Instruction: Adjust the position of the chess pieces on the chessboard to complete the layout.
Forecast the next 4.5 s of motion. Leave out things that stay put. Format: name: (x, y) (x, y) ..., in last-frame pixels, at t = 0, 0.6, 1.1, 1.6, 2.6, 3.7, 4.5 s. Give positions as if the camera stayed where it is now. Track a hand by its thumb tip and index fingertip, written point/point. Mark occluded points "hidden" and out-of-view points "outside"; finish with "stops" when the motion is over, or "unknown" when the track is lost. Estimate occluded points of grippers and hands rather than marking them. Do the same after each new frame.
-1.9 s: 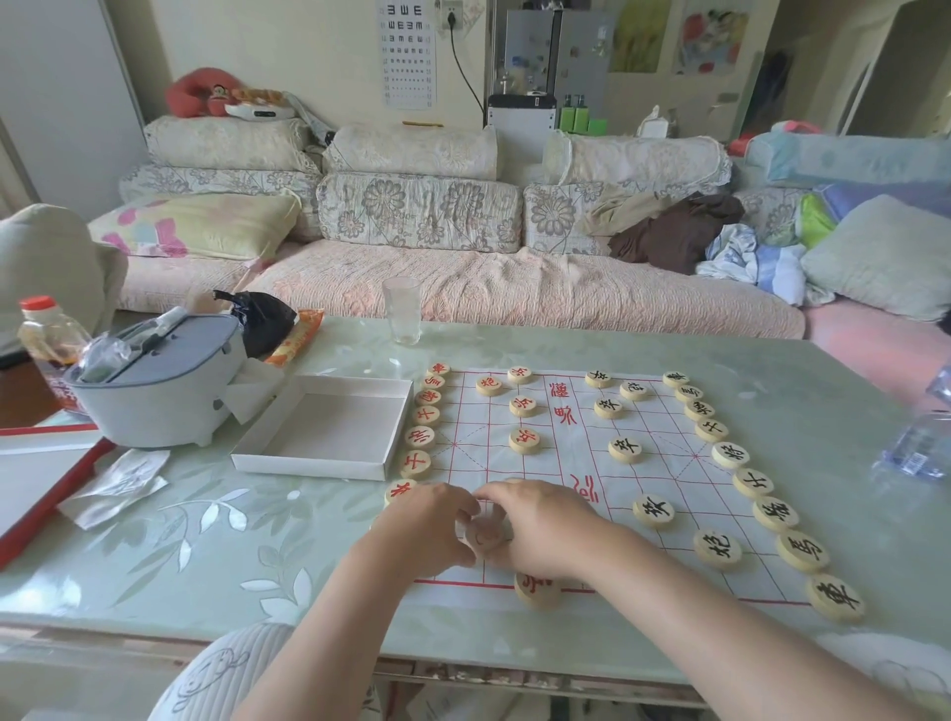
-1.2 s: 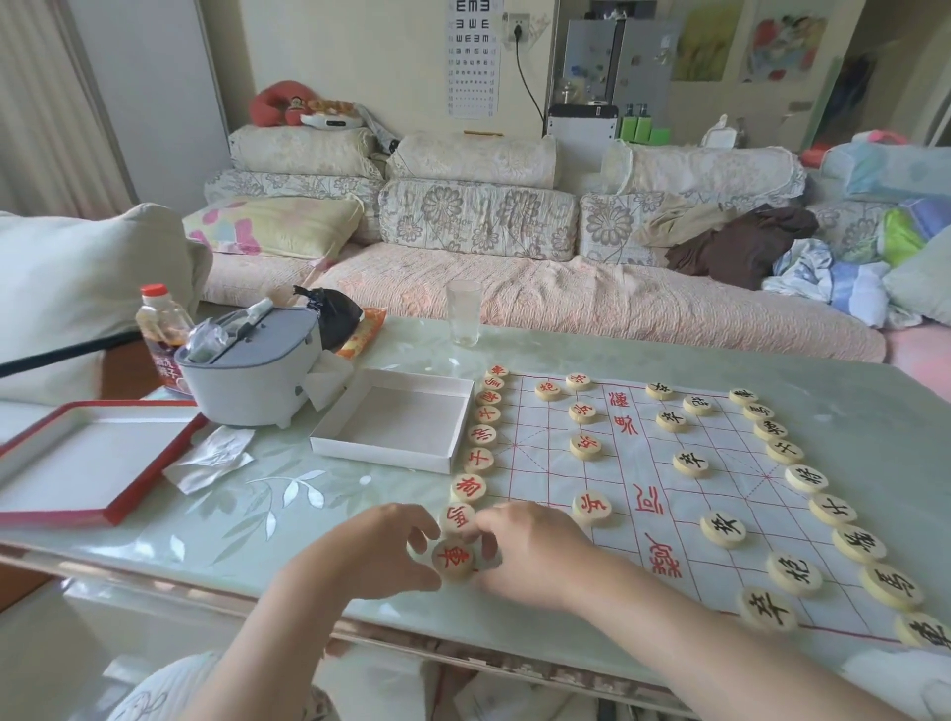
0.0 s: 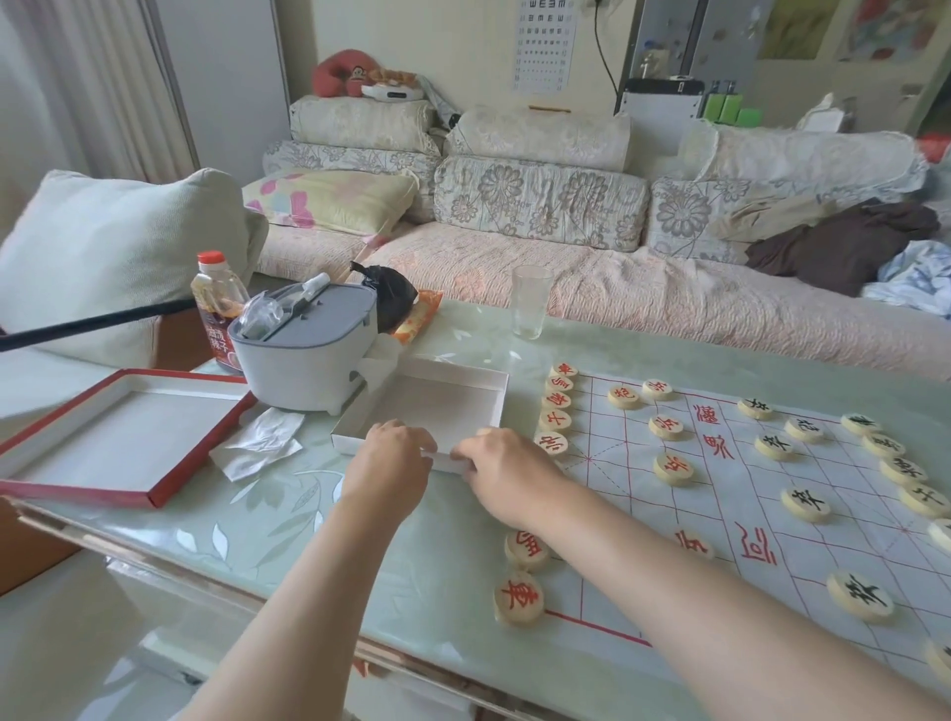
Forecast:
left hand: (424, 447)/(434, 439) (509, 521)/(524, 505) (500, 544)/(507, 521) (514, 555)/(523, 525) (519, 497)/(531, 487) (531, 465)/(537, 464) (532, 431)/(547, 411)
right hand: (471, 463)/(456, 457) (566, 522)/(546, 503) (547, 547)/(547, 528) (554, 561)/(548, 535) (558, 509)/(555, 492) (556, 482)/(557, 460) (575, 439)/(569, 431)

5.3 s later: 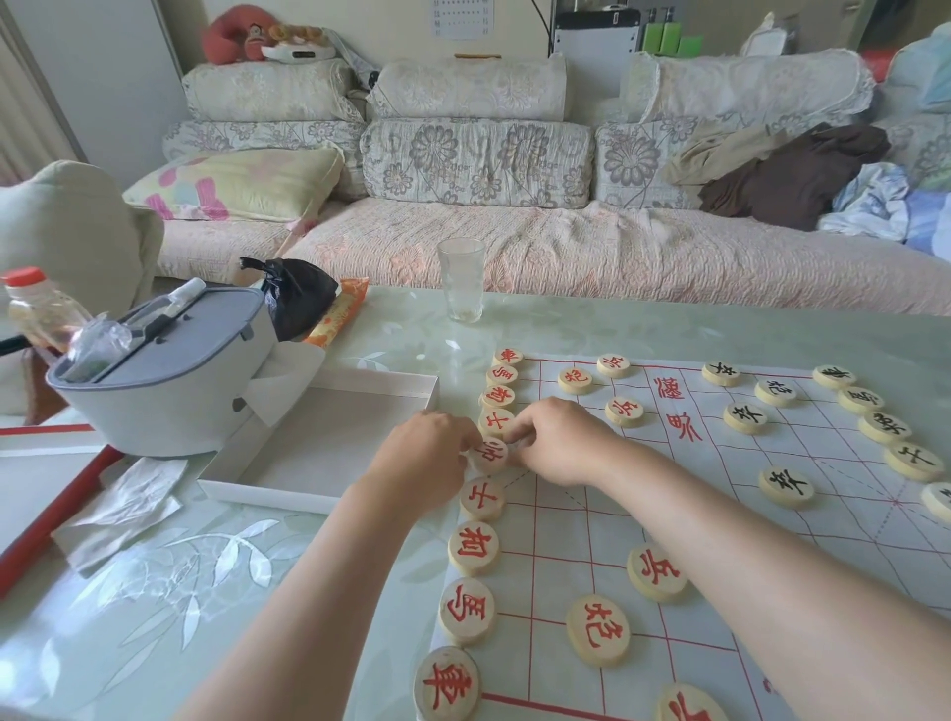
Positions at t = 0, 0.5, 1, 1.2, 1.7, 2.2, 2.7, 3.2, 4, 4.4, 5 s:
left hand: (457, 450)/(483, 432) (463, 446)/(483, 434) (459, 432)/(493, 413) (458, 428)/(490, 410) (461, 389)/(485, 366) (463, 398)/(492, 379) (463, 364)/(490, 344) (457, 373)/(497, 367) (461, 358)/(484, 342) (478, 359)/(507, 343) (476, 360)/(496, 341)
right hand: (508, 451)/(499, 439) (512, 454)/(499, 442) (520, 426)/(515, 425) (505, 429)/(509, 417) (521, 402)/(517, 388) (499, 398)/(501, 386) (523, 381)/(520, 363) (501, 375)/(500, 369) (503, 354)/(507, 352) (512, 359)/(511, 354) (515, 358)/(515, 340)

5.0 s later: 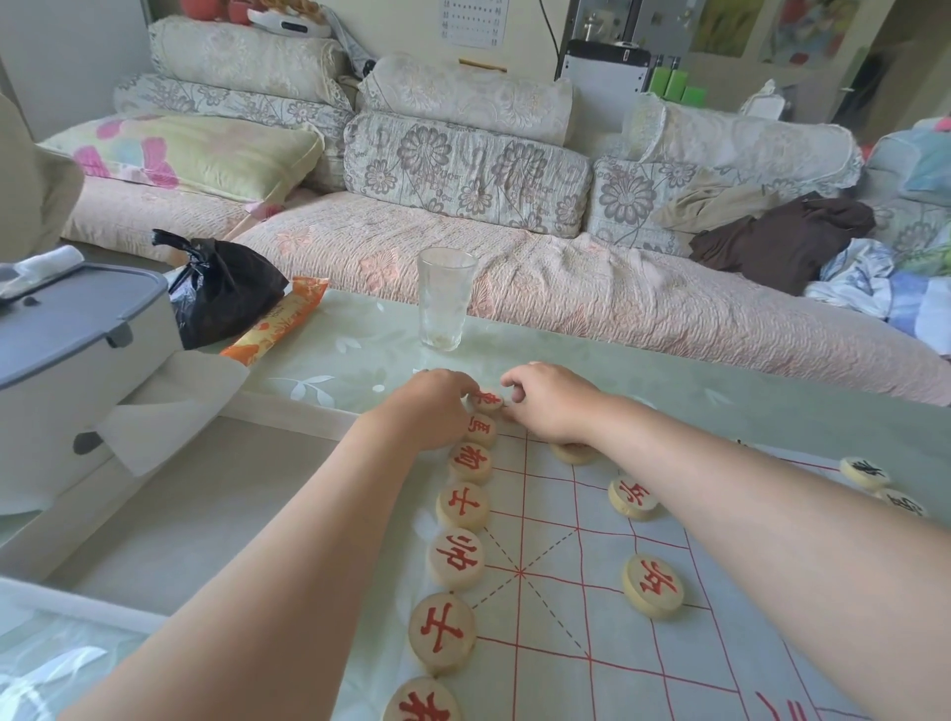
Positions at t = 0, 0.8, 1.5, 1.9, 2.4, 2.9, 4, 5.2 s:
left hand: (449, 404)/(476, 380) (568, 445)/(560, 426) (587, 452)/(565, 423) (585, 448)/(564, 429) (581, 451)/(563, 428) (583, 458)/(571, 423) (616, 503)/(620, 473) (623, 610)/(626, 550)
right hand: (498, 405)/(500, 382) (571, 449)/(566, 400) (620, 444)/(632, 400) (594, 434)/(615, 404) (602, 434)/(612, 407) (582, 448)/(575, 440) (620, 510)/(620, 472) (671, 616)/(642, 552)

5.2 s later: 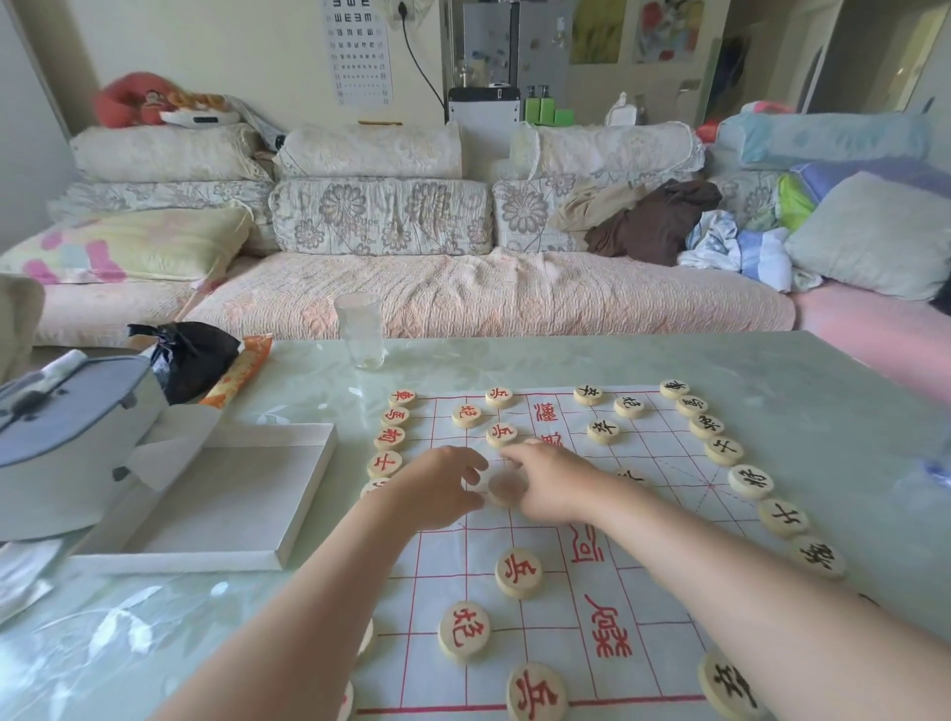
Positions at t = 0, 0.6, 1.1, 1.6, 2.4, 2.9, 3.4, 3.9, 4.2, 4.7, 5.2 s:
black soldier chess piece: (672, 568) (672, 568) (672, 568) (672, 568) (669, 560) (668, 559) (692, 577) (692, 577) (692, 577) (659, 566) (661, 564)
left hand: (482, 496)/(487, 464) (494, 500)/(495, 471) (503, 498)/(498, 471) (540, 489)/(542, 457) (665, 579)/(658, 529) (664, 580)/(654, 530) (718, 673)/(708, 623) (741, 716)/(720, 643) (757, 697)/(721, 620) (687, 578)/(662, 524) (672, 531)/(651, 481)
right hand: (511, 492)/(499, 464) (509, 497)/(505, 476) (502, 494)/(517, 495) (585, 485)/(568, 464) (671, 584)/(660, 542) (669, 588)/(654, 526) (755, 714)/(728, 638) (746, 720)/(723, 654) (789, 623)/(741, 562) (759, 631)/(718, 587) (727, 531)/(701, 505)

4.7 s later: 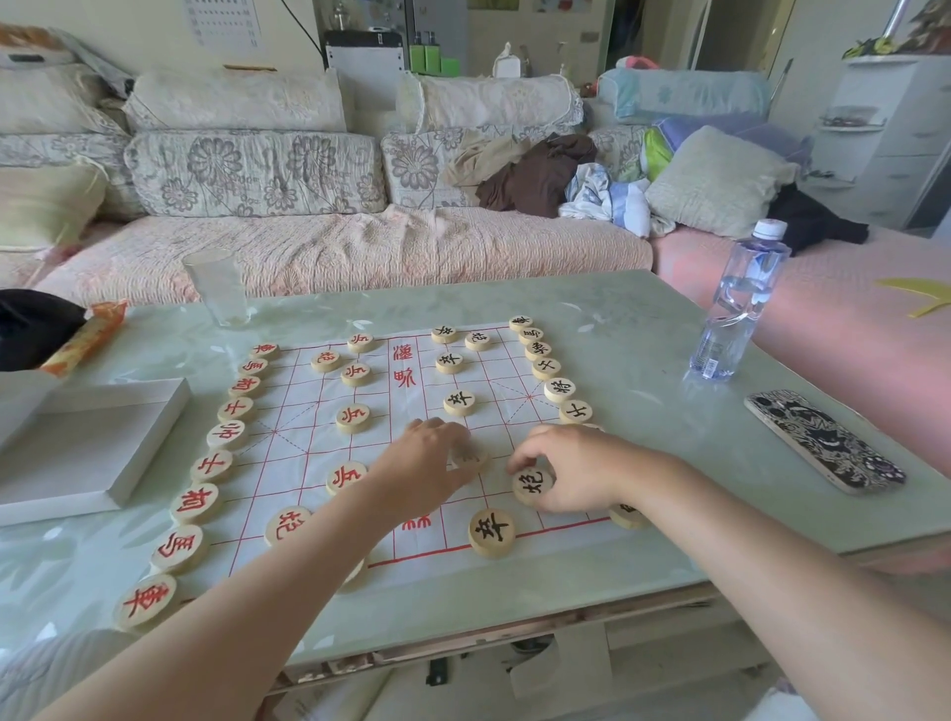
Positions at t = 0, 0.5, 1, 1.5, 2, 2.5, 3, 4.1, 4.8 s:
left hand: (479, 463)/(469, 427) (468, 429)/(460, 393) (445, 413)/(446, 379) (436, 392)/(437, 363) (452, 374)/(441, 342) (451, 355)/(439, 334) (418, 336)/(450, 319) (426, 334)/(441, 319) (448, 334)/(444, 318)
right hand: (523, 491)/(503, 466) (510, 423)/(496, 407) (460, 412)/(464, 398) (483, 379)/(471, 358) (473, 340)/(478, 315) (467, 348)/(474, 323) (472, 344)/(471, 324) (469, 343)/(470, 327) (465, 342)/(468, 334)

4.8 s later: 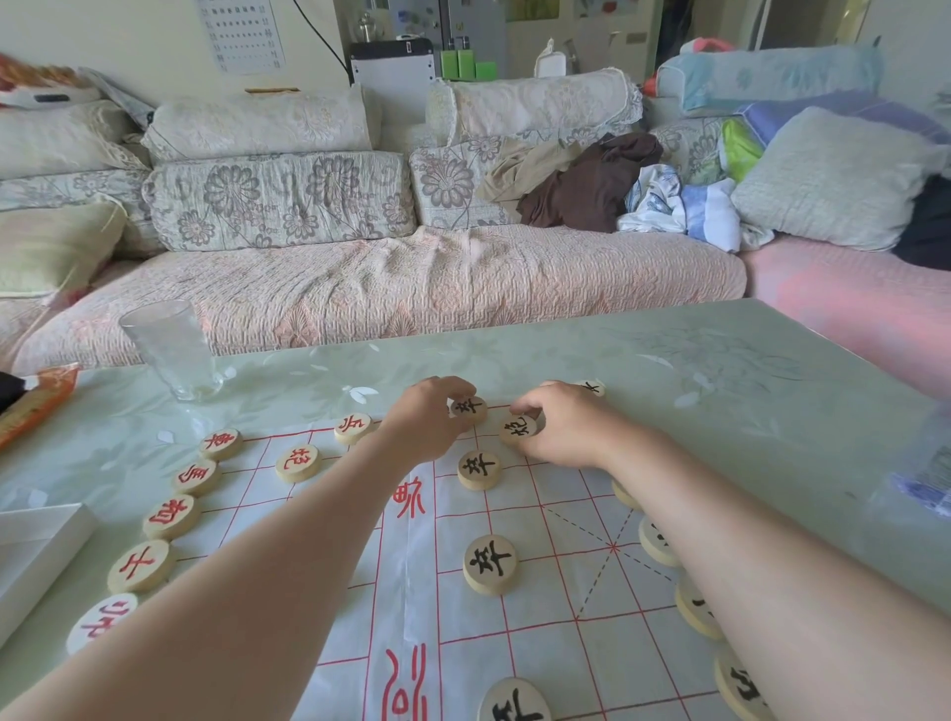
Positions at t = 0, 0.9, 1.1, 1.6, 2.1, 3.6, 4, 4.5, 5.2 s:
left hand: (478, 416)/(472, 388) (527, 377)/(548, 355) (557, 389)/(565, 371) (575, 393)/(571, 370) (591, 422)/(597, 405) (596, 454)/(606, 433) (619, 474)/(629, 459) (610, 477)/(623, 456) (622, 494)/(625, 457)
right hand: (503, 435)/(508, 416) (631, 378)/(608, 362) (624, 384)/(605, 362) (629, 382)/(614, 369) (621, 407)/(611, 399) (668, 447)/(645, 432) (689, 484)/(668, 473) (663, 511)/(644, 464) (665, 507)/(646, 463)

